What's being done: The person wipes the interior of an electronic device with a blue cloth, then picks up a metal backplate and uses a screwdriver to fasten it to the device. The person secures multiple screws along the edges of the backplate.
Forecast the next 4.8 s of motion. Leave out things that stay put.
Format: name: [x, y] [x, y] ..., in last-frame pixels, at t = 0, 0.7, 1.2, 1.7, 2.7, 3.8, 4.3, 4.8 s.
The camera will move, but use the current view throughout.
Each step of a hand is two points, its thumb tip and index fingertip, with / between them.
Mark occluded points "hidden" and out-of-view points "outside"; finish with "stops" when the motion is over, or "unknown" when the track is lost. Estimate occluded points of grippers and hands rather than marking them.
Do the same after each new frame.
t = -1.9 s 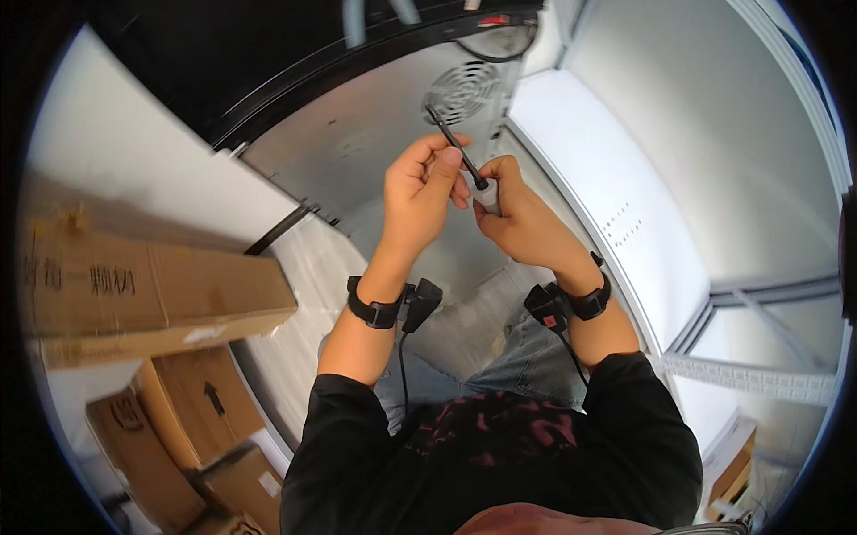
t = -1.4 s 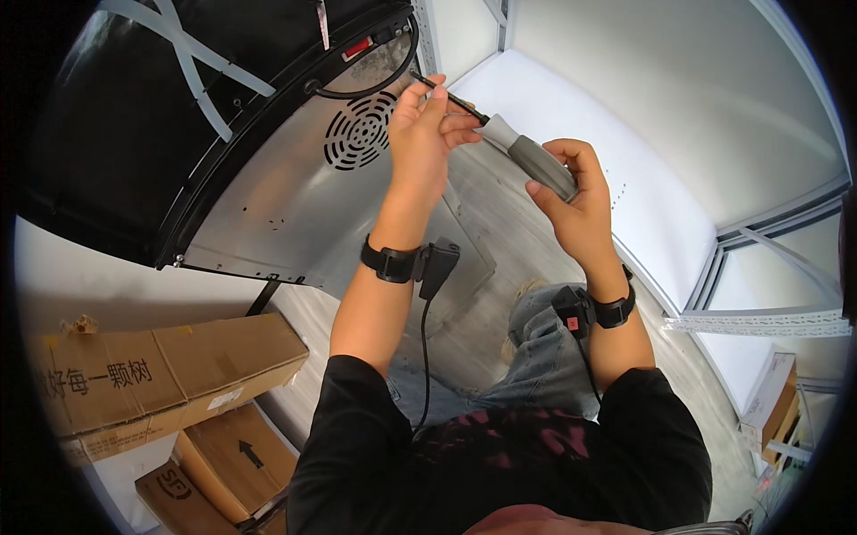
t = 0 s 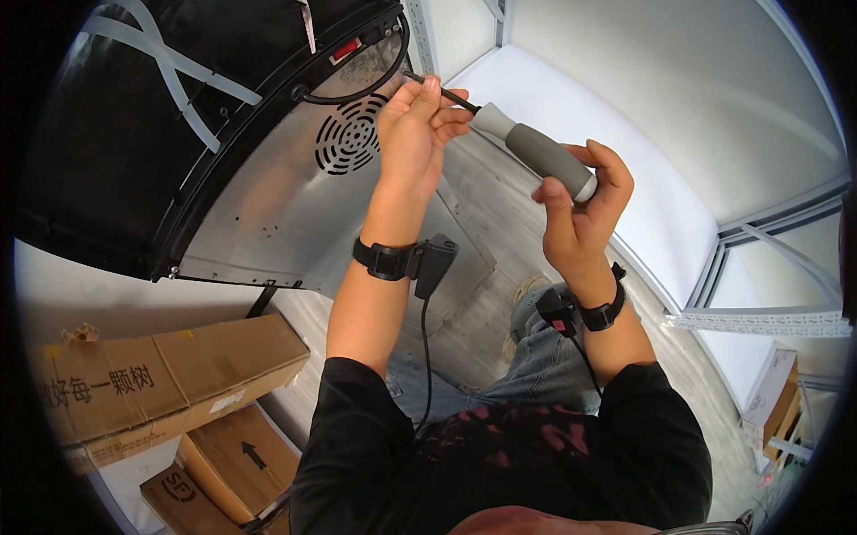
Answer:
gray-handled screwdriver: [499, 124] [498, 124] [496, 134] [449, 204] [299, 345] [286, 350] stops
left hand: [429, 79]/[443, 80] [427, 76]/[439, 78] [427, 80]/[439, 78] [357, 168]/[379, 156] [230, 281]/[253, 242] [228, 278]/[244, 273] [230, 284]/[245, 279] [231, 284]/[246, 264]
right hand: [554, 171]/[577, 139] [546, 167]/[585, 128] [548, 173]/[561, 152] [497, 255]/[526, 205] [344, 403]/[326, 398] [341, 416]/[311, 425] [338, 402]/[306, 421] [320, 407]/[305, 392]

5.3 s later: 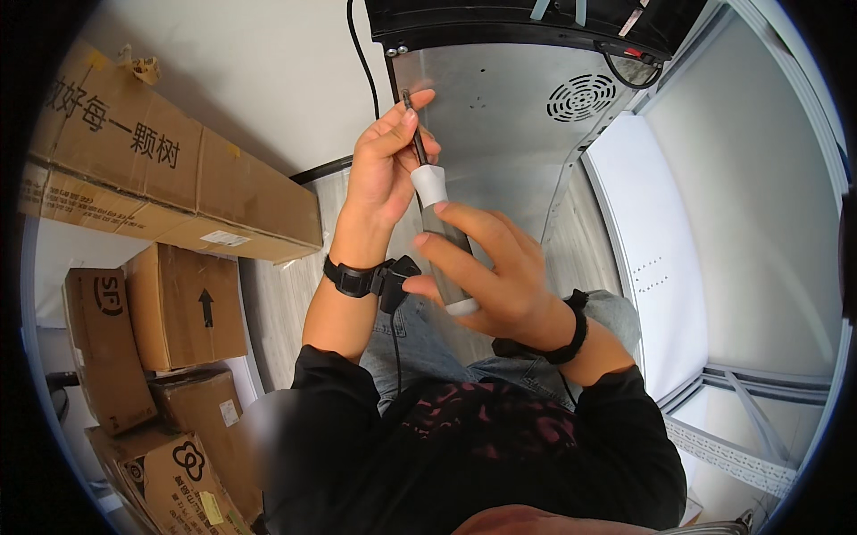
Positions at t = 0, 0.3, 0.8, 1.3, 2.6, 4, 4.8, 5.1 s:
gray-handled screwdriver: [433, 194] [434, 192] [459, 203] [615, 217] [660, 319] [625, 220] [620, 193] [610, 185]
small metal screw: hidden hidden hidden hidden hidden [573, 185] [564, 109] [556, 99]
left hand: [408, 113]/[431, 97] [411, 111]/[432, 97] [424, 124]/[440, 108] [545, 182]/[556, 191] [648, 268]/[648, 264] [575, 178]/[580, 184] [582, 119]/[588, 120] [577, 113]/[583, 115]
right hand: [422, 286]/[429, 242] [417, 295]/[438, 241] [447, 294]/[479, 240] [645, 231]/[644, 219] [660, 330]/[659, 329] [637, 239]/[637, 220] [627, 231]/[641, 211] [619, 224]/[633, 204]

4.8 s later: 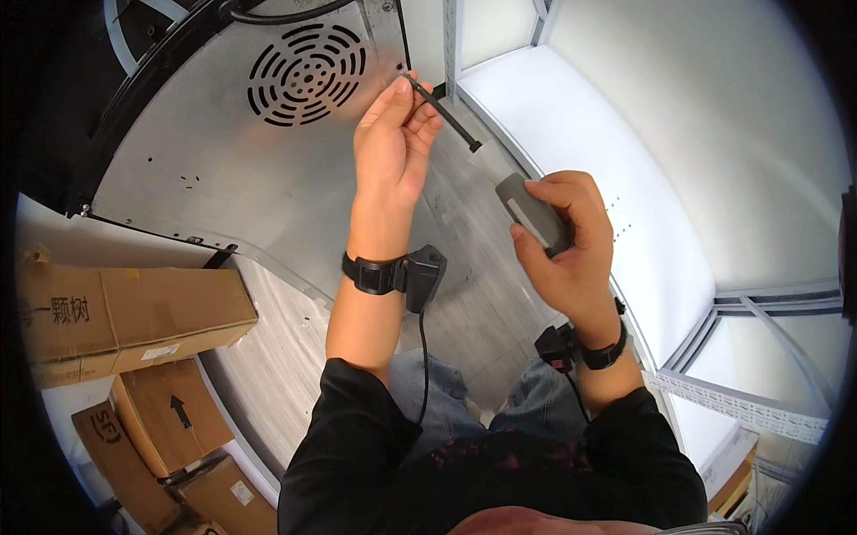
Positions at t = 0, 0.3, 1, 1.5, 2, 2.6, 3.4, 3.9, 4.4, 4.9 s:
gray-handled screwdriver: [495, 170] [472, 163] [469, 153] [469, 150] [479, 144] [485, 150] [665, 210] [651, 272] [648, 266] [633, 227]
small metal screw: hidden hidden hidden hidden hidden hidden hidden hidden [627, 214] [581, 175]
left hand: [401, 82]/[416, 78] [390, 77]/[405, 74] [408, 88]/[428, 87] [409, 85]/[432, 84] [422, 94]/[433, 79] [423, 84]/[428, 94] [629, 183]/[627, 185] [616, 221]/[614, 212] [627, 207]/[627, 210] [577, 171]/[582, 175]
right hand: [523, 227]/[534, 190] [501, 225]/[513, 186] [490, 230]/[525, 167] [488, 225]/[540, 172] [484, 230]/[540, 185] [511, 222]/[545, 182] [683, 234]/[676, 229] [658, 289]/[651, 288] [656, 285]/[654, 280] [649, 248]/[649, 236]

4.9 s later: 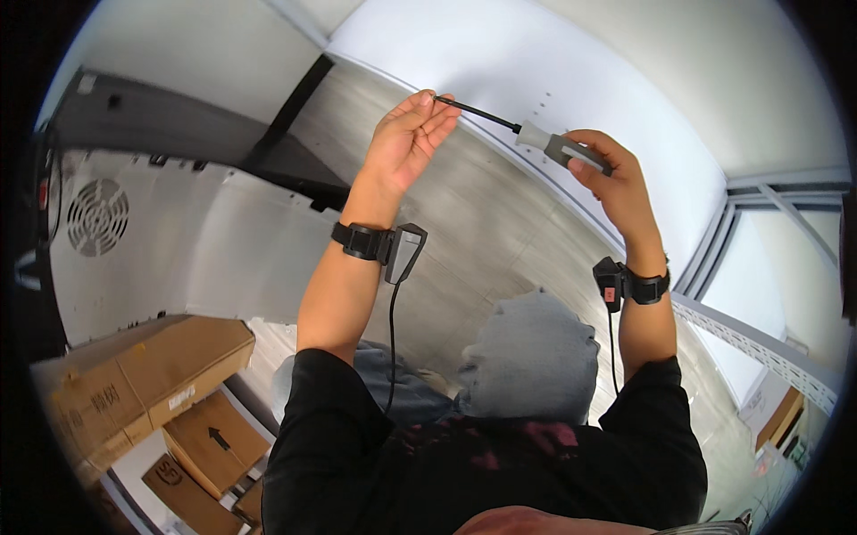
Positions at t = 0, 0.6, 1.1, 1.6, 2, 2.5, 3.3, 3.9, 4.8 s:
gray-handled screwdriver: [533, 136] [241, 174] [236, 207] [266, 192] [261, 194] [251, 197] stops
small metal screw: [435, 98] [220, 160] [181, 150] [214, 145] [211, 145] [173, 173] stops
left hand: [426, 96]/[437, 96] [212, 163]/[223, 160] [178, 156]/[191, 144] [212, 151]/[221, 143] [212, 151]/[220, 141] [209, 157]/[222, 143] [209, 156]/[222, 145] [212, 157]/[222, 147] [213, 152]/[220, 153]
right hand: [568, 160]/[566, 142] [286, 190]/[275, 133] [258, 261]/[253, 225] [283, 243]/[282, 210] [274, 244]/[274, 212] [258, 251]/[262, 218] [267, 243]/[277, 207] [272, 218]/[286, 217] [252, 261]/[289, 237]

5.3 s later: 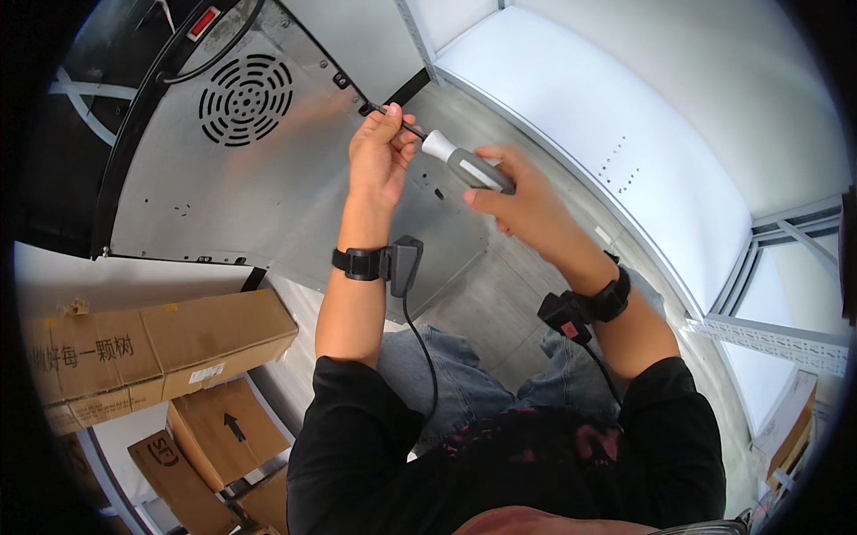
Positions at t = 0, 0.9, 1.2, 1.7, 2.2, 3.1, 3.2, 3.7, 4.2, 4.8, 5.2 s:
gray-handled screwdriver: [441, 147] [673, 224] [674, 233] [640, 184] [543, 142] [448, 178] [444, 178] [435, 178] stops
small metal screw: hidden hidden hidden [591, 136] [458, 142] [390, 135] [387, 135] stops
left hand: [392, 104]/[396, 115] [629, 174]/[625, 165] [624, 168]/[619, 165] [587, 132]/[590, 135] [451, 142]/[461, 141] [386, 142]/[398, 141] [385, 141]/[397, 141] [382, 141]/[392, 140] [395, 144]/[408, 142] stops
right hand: [468, 186]/[481, 186] [681, 242]/[677, 238] [683, 250]/[678, 246] [662, 198]/[654, 191] [576, 150]/[568, 136] [470, 214]/[474, 186] [467, 213]/[472, 186] [455, 213]/[462, 184] [456, 196]/[455, 197] [463, 194]/[448, 220] [453, 214]/[466, 202]

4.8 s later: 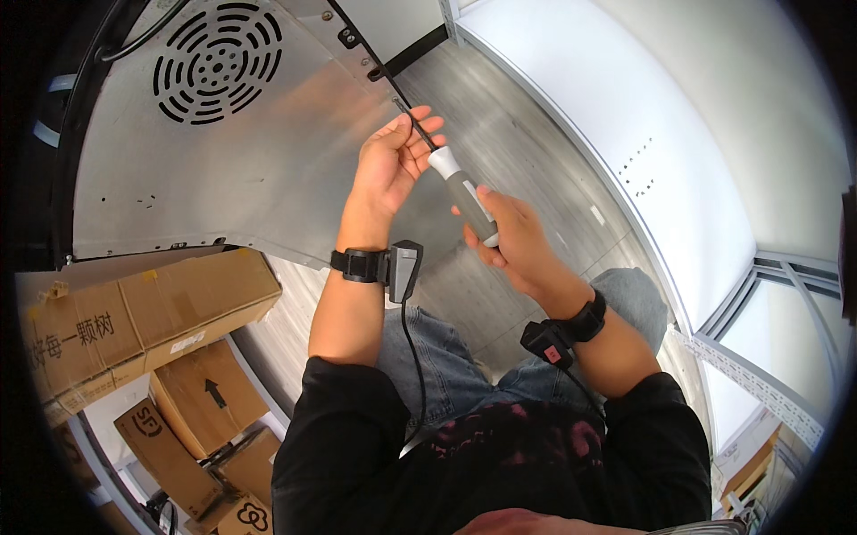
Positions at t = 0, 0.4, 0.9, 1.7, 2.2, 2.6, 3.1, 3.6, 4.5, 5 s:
gray-handled screwdriver: [446, 165] [447, 164] [447, 166] [442, 164] [445, 163] [443, 163] [450, 171] [654, 150] [665, 241] [646, 210]
left hand: [407, 110]/[423, 113] [407, 112]/[419, 117] [406, 111]/[418, 117] [406, 108]/[421, 108] [410, 110]/[422, 109] [408, 111]/[414, 103] [417, 117]/[420, 107] [604, 108]/[598, 116] [641, 179]/[629, 178] [607, 145]/[614, 149]
right hand: [481, 189]/[459, 214] [465, 210]/[480, 194] [469, 199]/[473, 198] [468, 202]/[467, 203] [460, 204]/[464, 204] [459, 200]/[465, 194] [468, 218]/[471, 213] [687, 184]/[675, 173] [668, 263]/[664, 256] [657, 235]/[654, 221]

